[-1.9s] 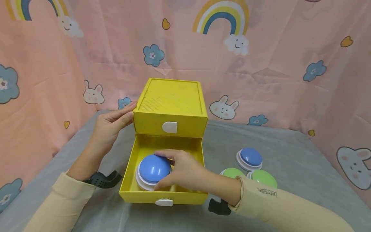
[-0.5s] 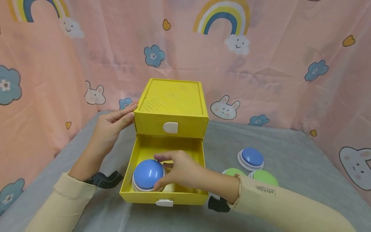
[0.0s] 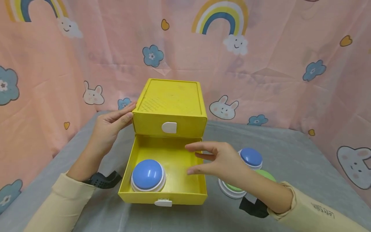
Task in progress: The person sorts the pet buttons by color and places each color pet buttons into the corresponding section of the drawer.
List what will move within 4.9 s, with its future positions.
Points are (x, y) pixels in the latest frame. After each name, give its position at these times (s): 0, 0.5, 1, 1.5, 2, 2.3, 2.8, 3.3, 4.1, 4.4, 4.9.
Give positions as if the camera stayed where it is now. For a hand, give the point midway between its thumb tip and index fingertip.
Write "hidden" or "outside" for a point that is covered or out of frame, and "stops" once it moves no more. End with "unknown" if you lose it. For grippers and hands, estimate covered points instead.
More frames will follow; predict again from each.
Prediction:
right hand: (192, 158) (219, 150) (237, 142) (249, 140) (254, 141) (257, 142) (261, 144) (260, 147) (255, 151) (254, 153) (254, 155)

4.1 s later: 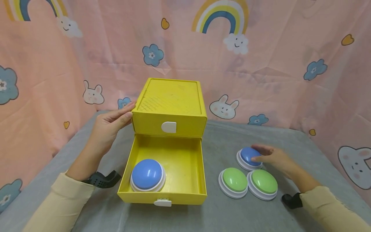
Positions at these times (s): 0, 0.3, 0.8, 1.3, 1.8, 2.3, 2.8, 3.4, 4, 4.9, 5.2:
blue pet button: (250, 158) (250, 158) (250, 158) (248, 148) (232, 149) (220, 150) (209, 152) (190, 154) (183, 155) (179, 159) (177, 160)
right hand: (255, 151) (254, 153) (254, 155) (253, 143) (238, 143) (227, 144) (215, 146) (197, 148) (189, 150) (183, 155) (182, 157)

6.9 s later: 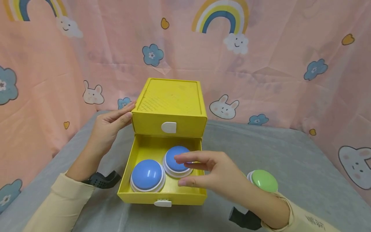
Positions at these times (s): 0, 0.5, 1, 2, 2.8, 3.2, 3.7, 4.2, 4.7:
yellow drawer with white handle: (164, 173) (164, 173) (164, 173) (164, 173) (164, 173) (164, 172) (164, 172) (164, 169) (164, 164)
right hand: (182, 170) (176, 207) (174, 227) (170, 221) (168, 211) (169, 205) (170, 203) (170, 196) (170, 185)

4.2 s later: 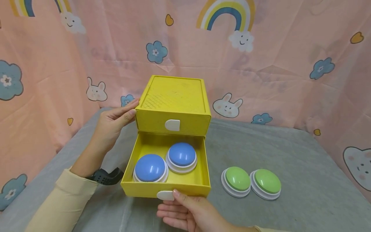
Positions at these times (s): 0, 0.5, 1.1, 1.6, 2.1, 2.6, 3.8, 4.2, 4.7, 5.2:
yellow drawer with white handle: (168, 168) (168, 162) (168, 158) (169, 156) (170, 152) (170, 149) (171, 147) (171, 146) (172, 142) (172, 141)
right hand: (173, 194) (173, 183) (173, 177) (173, 172) (174, 165) (175, 159) (178, 147) stops

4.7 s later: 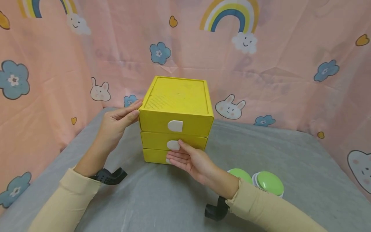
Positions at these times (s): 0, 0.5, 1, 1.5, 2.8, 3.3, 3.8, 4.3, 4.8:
yellow drawer with white handle: (169, 157) (169, 157) (169, 157) (169, 157) (172, 156) (172, 158) (171, 161) (171, 166) (170, 171)
right hand: (181, 144) (182, 147) (184, 155) (185, 159) (179, 160) (178, 161) (177, 168) (176, 179) (175, 190)

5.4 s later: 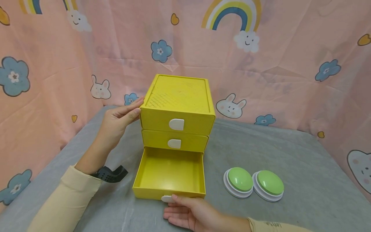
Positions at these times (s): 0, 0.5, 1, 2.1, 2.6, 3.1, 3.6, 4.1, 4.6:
yellow drawer with white handle: (170, 175) (170, 179) (170, 182) stops
right hand: (175, 200) (174, 209) (172, 215) (211, 203) (238, 175) (245, 169) (245, 171) (244, 177) (243, 178)

